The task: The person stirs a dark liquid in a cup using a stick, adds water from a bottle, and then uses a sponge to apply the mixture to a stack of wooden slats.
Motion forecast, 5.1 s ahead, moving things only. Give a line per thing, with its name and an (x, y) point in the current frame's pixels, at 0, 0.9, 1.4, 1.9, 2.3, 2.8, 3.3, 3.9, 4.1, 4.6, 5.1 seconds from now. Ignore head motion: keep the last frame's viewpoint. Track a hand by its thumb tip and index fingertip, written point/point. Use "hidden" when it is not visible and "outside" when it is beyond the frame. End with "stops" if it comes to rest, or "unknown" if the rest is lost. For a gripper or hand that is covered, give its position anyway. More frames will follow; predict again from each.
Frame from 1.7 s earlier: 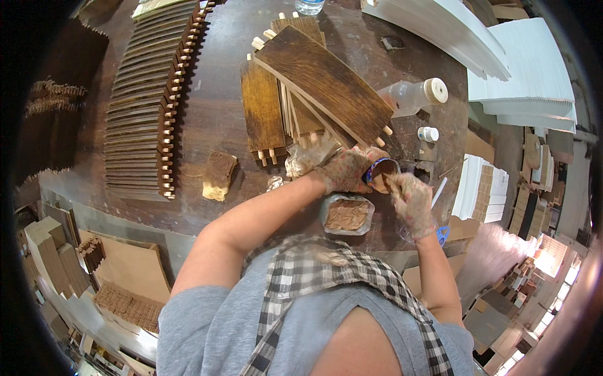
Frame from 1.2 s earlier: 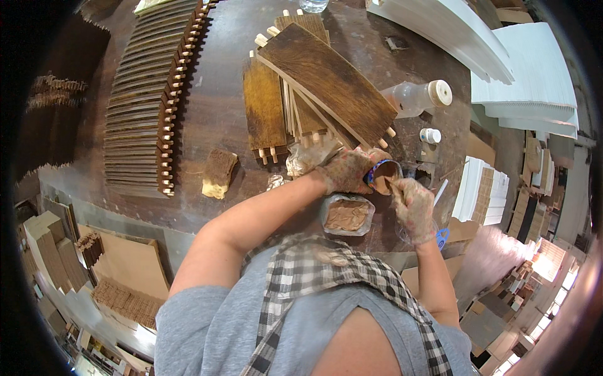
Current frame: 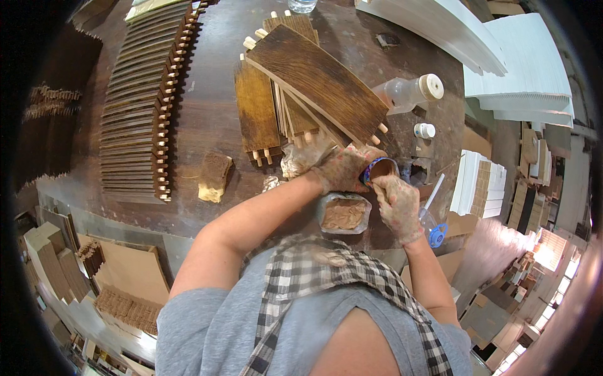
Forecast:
flat wooden stirring stick: (378, 189) (388, 177) (391, 172) (394, 175) (388, 174) (383, 180) (395, 176) (391, 173) (392, 179) (391, 178) (387, 178)
left hand: (372, 189)/(386, 157) (369, 185)/(386, 150) (374, 183)/(386, 145) (372, 184)/(385, 151) (370, 186)/(384, 150) (370, 189)/(385, 158) (371, 188)/(383, 160) (370, 187)/(384, 159) (369, 187)/(384, 159) (369, 187)/(385, 157) (380, 187)/(392, 145)
right hand: (377, 188)/(379, 187) (390, 181)/(393, 181) (392, 174)/(393, 173) (396, 174)/(398, 176) (390, 172)/(391, 171) (385, 184)/(385, 179) (397, 178)/(397, 173) (394, 173)/(394, 171) (398, 186)/(398, 183) (395, 182)/(396, 181) (389, 176)/(390, 173)

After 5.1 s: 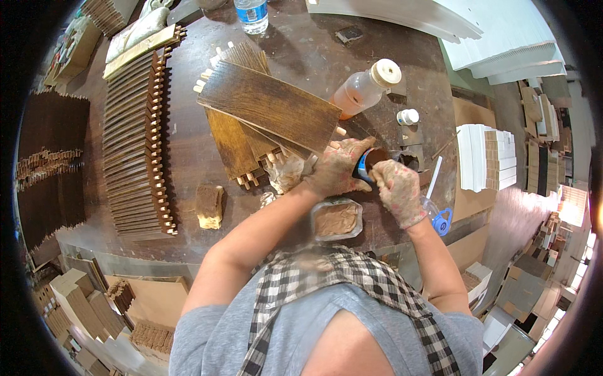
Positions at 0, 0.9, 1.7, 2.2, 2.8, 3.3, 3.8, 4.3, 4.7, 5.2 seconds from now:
left hand: (371, 185)/(373, 141) (359, 184)/(370, 149) (361, 185)/(369, 153) (357, 187)/(371, 153) (364, 189)/(372, 156) (365, 187)/(375, 156) (361, 188)/(373, 156) (359, 190)/(372, 156) (360, 190)/(377, 149) (365, 193)/(377, 159)
right hand: (376, 172)/(376, 169) (378, 168)/(377, 164) (380, 169)/(378, 164) (371, 180)/(369, 174) (382, 172)/(382, 167) (382, 179)/(380, 173) (386, 177)/(385, 174) (378, 178)/(380, 174) (382, 174)/(386, 175) (385, 176)/(388, 179)

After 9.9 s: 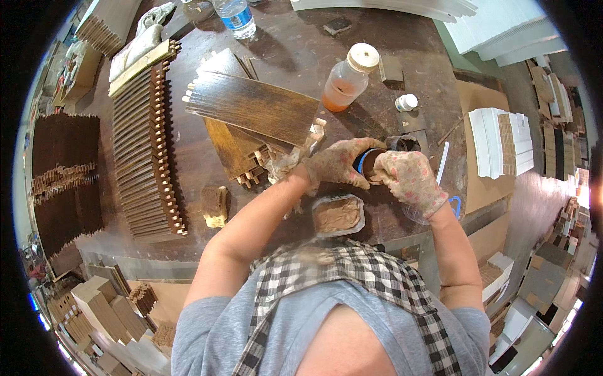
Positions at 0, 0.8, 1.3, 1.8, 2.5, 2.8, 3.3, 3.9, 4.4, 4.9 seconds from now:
small blue-rimmed cup of brown paste: (370, 164) (375, 163) (375, 164) (374, 161) (385, 162) (384, 163) (376, 162) stops
flat wooden stirring stick: (379, 175) (382, 174) (390, 161) (379, 166) (386, 163) (386, 171) (375, 175) (387, 166) (380, 176) (391, 162)
left hand: (369, 191)/(384, 145) (379, 188)/(382, 140) (375, 182)/(384, 144) (374, 181)/(384, 145) (370, 177)/(377, 138) (371, 184)/(380, 144) stops
right hand: (383, 171)/(387, 169) (382, 171)/(387, 169) (390, 163)/(390, 162) (380, 171)/(381, 164) (384, 161)/(386, 158) (392, 164)/(392, 162) (374, 172)/(378, 174) (391, 158)/(395, 162) (380, 170)/(384, 173) (391, 156)/(393, 156)

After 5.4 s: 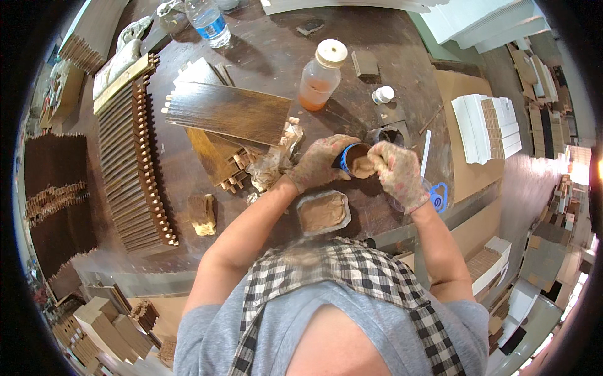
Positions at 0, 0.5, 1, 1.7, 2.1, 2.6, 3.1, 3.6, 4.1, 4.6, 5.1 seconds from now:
brown-stained yellow sponge: (202, 214) (202, 214) (202, 214) (202, 214) (204, 209) (225, 209) (303, 177) (320, 169) (315, 166) (321, 165) (324, 162)
left hand: (352, 179)/(358, 141) (350, 180)/(357, 141) (339, 175)/(343, 137) (256, 207)/(255, 196) (213, 214)/(165, 203) (249, 229)/(218, 194) (314, 219)/(309, 186) (332, 221)/(333, 200) (324, 209)/(322, 179) (332, 189)/(309, 147) (329, 181)/(310, 136)
right hand: (371, 156)/(373, 156) (362, 157)/(366, 159) (370, 155)/(373, 157) (376, 155)/(379, 158) (373, 159)/(375, 162) (373, 162)/(376, 164) (364, 159)/(367, 161) (391, 162)/(392, 166) (368, 155)/(372, 158) (375, 163)/(378, 167) (387, 168)/(386, 168)

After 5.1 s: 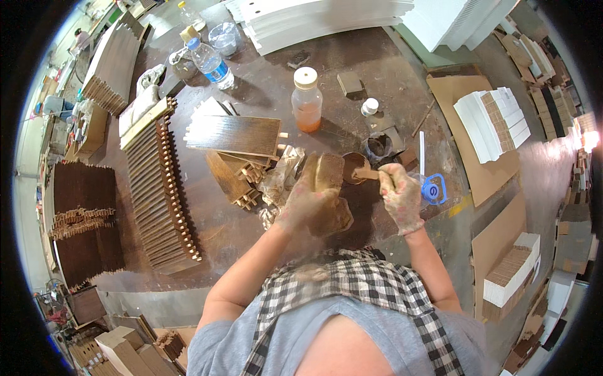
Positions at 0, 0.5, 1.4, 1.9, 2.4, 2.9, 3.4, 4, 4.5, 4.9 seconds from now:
flat wooden stirring stick: (370, 174) (374, 165) (376, 159) (369, 170) (367, 162) (359, 171) (358, 183) (346, 182) (365, 174) (377, 165)
left hand: (332, 190)/(311, 153) (335, 189)/(317, 153) (330, 207)/(317, 163) (334, 196)/(317, 162) (344, 201)/(331, 160) (343, 201)/(330, 157) (332, 188)/(331, 160) (340, 194)/(332, 163) (322, 194)/(316, 171) (339, 187)/(329, 157)
right hand: (382, 169)/(381, 170) (397, 164)/(393, 165) (394, 157)/(394, 160) (384, 163)/(382, 166) (389, 160)/(387, 162) (380, 171)/(377, 174) (376, 205)/(373, 205) (365, 201)/(361, 200) (379, 170)/(377, 173) (397, 170)/(395, 170)

